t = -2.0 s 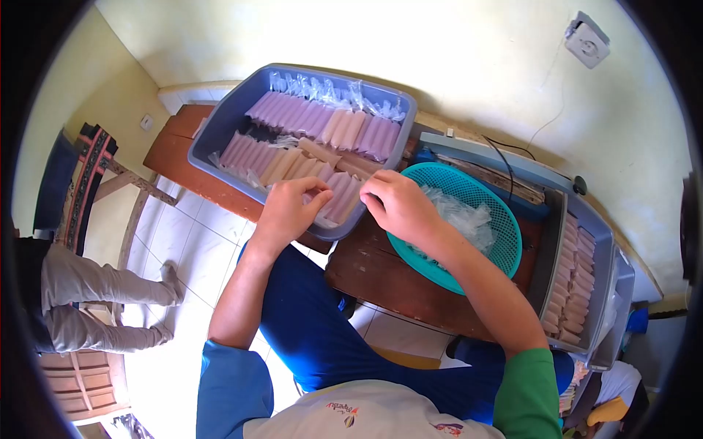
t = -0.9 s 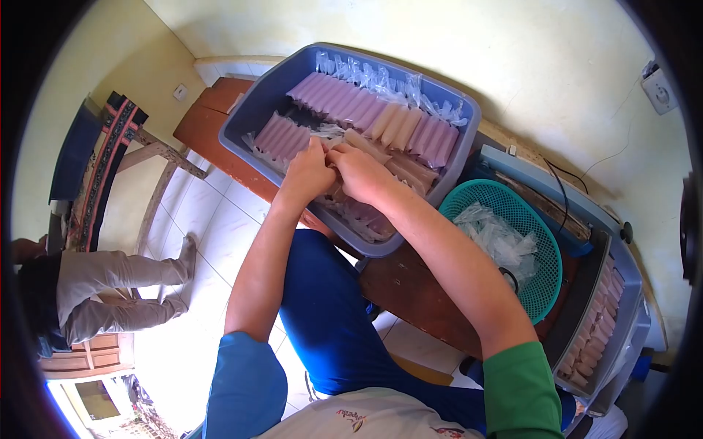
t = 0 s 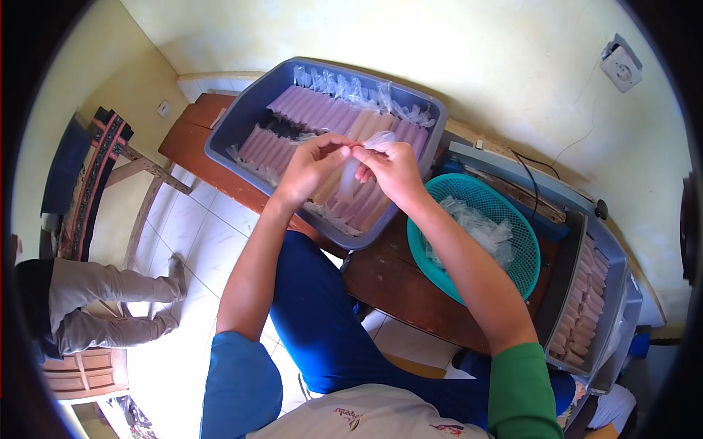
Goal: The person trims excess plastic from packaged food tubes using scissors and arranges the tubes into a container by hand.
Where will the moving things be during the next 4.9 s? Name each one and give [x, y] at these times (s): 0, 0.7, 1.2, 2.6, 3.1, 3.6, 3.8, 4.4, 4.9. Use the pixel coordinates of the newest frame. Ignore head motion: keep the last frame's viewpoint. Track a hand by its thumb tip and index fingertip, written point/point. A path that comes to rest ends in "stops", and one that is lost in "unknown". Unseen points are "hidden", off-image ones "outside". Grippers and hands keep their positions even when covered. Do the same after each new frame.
black-handled scissors: [482, 273] [482, 273] [482, 273] [482, 273] [482, 273] [482, 273] [474, 273] [502, 276] [520, 294]
pinkish-tan food tube: [349, 176] [447, 220] [489, 247] [468, 262] [469, 263] [471, 259] [469, 255] [454, 256] [458, 246]
left hand: [347, 149]/[352, 148] [469, 179]/[479, 189] [498, 233]/[499, 242] [481, 263]/[471, 268] [480, 265]/[471, 271] [486, 252]/[481, 260] [485, 240]/[483, 250] [474, 225]/[484, 235] [479, 234]/[479, 220]
right hand: [353, 148]/[350, 151] [473, 180]/[462, 173] [498, 230]/[494, 225] [482, 227]/[481, 230] [486, 225]/[483, 233] [488, 237]/[489, 248] [477, 265]/[480, 259] [499, 276]/[500, 267] [519, 317]/[514, 281]

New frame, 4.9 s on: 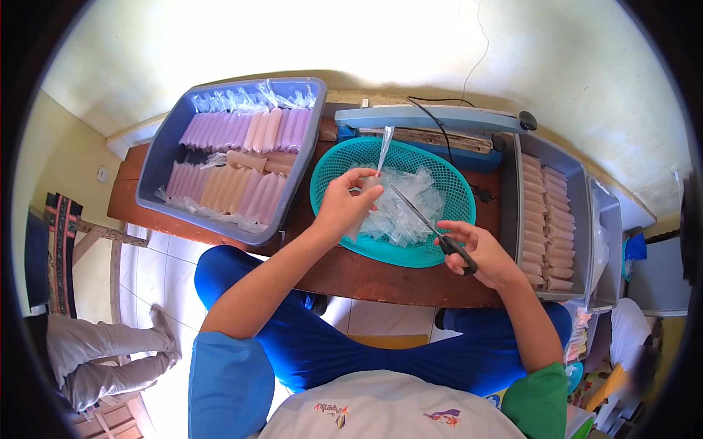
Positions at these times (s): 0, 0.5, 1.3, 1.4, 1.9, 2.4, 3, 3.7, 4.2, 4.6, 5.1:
black-handled scissors: [442, 237] [443, 248] [434, 246] [433, 246] [435, 246] [435, 246] [434, 247] [436, 246] [433, 225] [405, 215] [411, 216]
pinkish-tan food tube: [362, 209] [359, 204] [376, 206] [378, 207] [381, 208] [384, 212] [385, 214] [385, 212] [383, 206] [380, 200] [402, 220]
left hand: [379, 189]/[379, 176] [376, 188]/[378, 179] [392, 209]/[390, 191] [392, 212]/[391, 193] [396, 215]/[397, 199] [396, 218]/[400, 202] [395, 219]/[402, 205] [397, 218]/[396, 200] [395, 213]/[391, 194] [386, 195]/[383, 176] [410, 204]/[408, 188]
right hand: [449, 261]/[440, 225] [434, 267]/[432, 245] [429, 258]/[425, 251] [429, 257]/[424, 251] [428, 253]/[424, 248] [427, 254]/[424, 248] [426, 255]/[424, 251] [430, 255]/[428, 254] [429, 244]/[436, 221] [411, 234]/[410, 221] [434, 222]/[434, 202]

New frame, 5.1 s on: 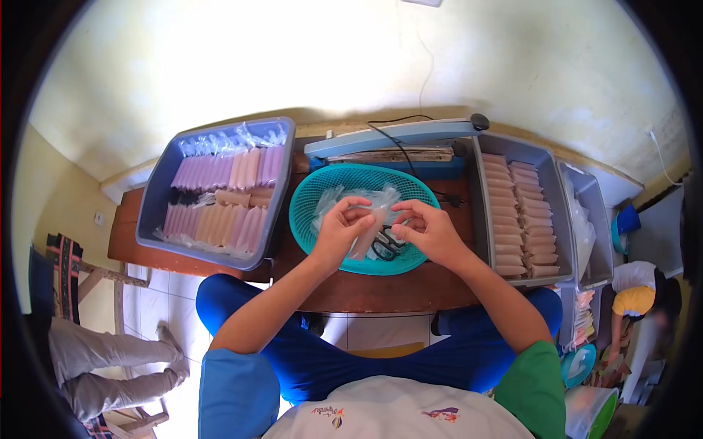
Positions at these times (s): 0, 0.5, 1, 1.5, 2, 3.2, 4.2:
pinkish-tan food tube: [368, 232] [465, 238] [525, 191] [538, 191] [536, 195] [537, 196] hidden
left hand: [372, 217]/[370, 203] [474, 225]/[470, 220] [516, 199]/[515, 185] [528, 189]/[530, 181] [521, 192]/[527, 187] [521, 192]/[525, 192] [515, 206]/[516, 201]
right hand: [395, 229]/[394, 212] [484, 220]/[481, 216] [544, 185]/[542, 183] [550, 192]/[552, 188] [548, 200]/[546, 192] [549, 202]/[545, 198] [521, 204]/[527, 207]

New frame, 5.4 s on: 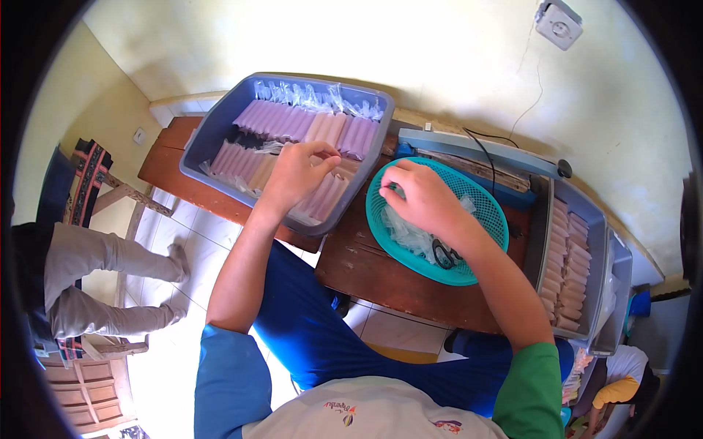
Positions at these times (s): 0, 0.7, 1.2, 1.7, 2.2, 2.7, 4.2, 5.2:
black-handled scissors: [442, 250] [442, 250] [442, 250] [442, 250] [442, 250] [442, 250] [483, 261] [487, 258]
peach food tube: [335, 131] [329, 131] [330, 137] [331, 139] [330, 139] [345, 129] [443, 195] [445, 202]
left hand: [337, 159]/[335, 155] [325, 148]/[321, 137] [336, 152]/[328, 139] [335, 154]/[327, 144] [333, 154]/[337, 142] [346, 138]/[344, 128] [447, 186]/[442, 184] [445, 212]/[449, 190]
right hand: [386, 193]/[390, 190] [345, 135]/[339, 128] [344, 139]/[333, 130] [345, 141]/[332, 129] [346, 141]/[337, 138] [350, 148]/[342, 137] [479, 277]/[480, 254] [480, 263]/[473, 255]

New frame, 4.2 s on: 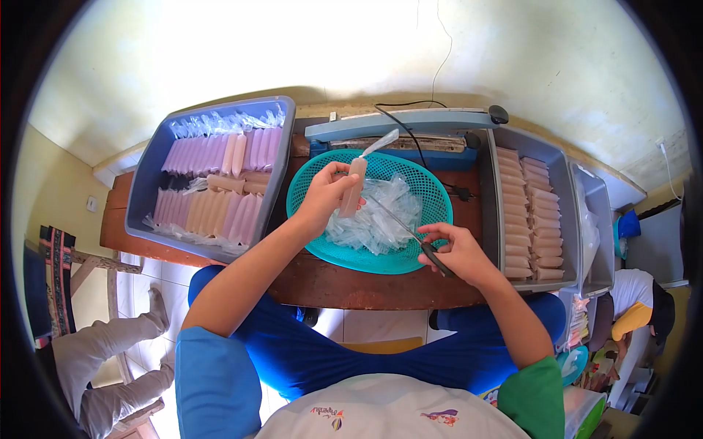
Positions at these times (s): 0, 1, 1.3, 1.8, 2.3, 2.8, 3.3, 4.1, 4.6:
black-handled scissors: [421, 243] [421, 240] [412, 227] [390, 221] stops
peach food tube: [353, 187] [358, 193] [343, 181] [373, 222] [385, 250] [384, 259] [387, 261] [404, 260] [404, 266]
left hand: [357, 175]/[356, 173] [366, 201]/[365, 177] [348, 183]/[344, 170] [384, 209]/[384, 190] [402, 230]/[403, 217] [404, 229]/[411, 230] [407, 234]/[414, 239] [412, 253]/[415, 265] [414, 258]/[412, 273]
right hand: [421, 261]/[418, 235] [414, 248]/[409, 238] [411, 251]/[417, 222] [405, 229]/[408, 212] [408, 221]/[402, 213] [408, 235]/[409, 229] [411, 231]/[413, 229] [414, 229]/[412, 227] [419, 222]/[416, 221]

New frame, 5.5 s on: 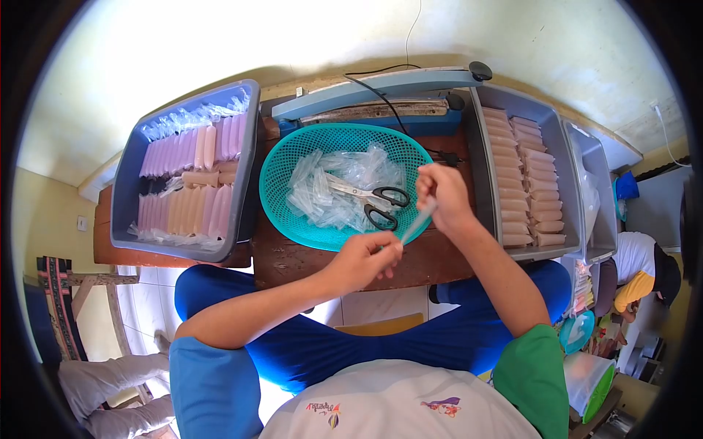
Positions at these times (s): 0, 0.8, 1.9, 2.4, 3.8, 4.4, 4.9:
black-handled scissors: [371, 198] [370, 210] [418, 223] [398, 213] stops
peach food tube: [387, 255] [334, 210] [309, 171] [322, 173] [336, 184] stops
left hand: [400, 247]/[398, 262] [338, 171]/[355, 181] [323, 153]/[325, 146] [340, 169]/[336, 158] [352, 187]/[350, 171] stops
right hand: [417, 170]/[420, 188] [385, 211]/[382, 196] [413, 239]/[412, 219] [393, 228]/[394, 221] [388, 219]/[385, 222] stops

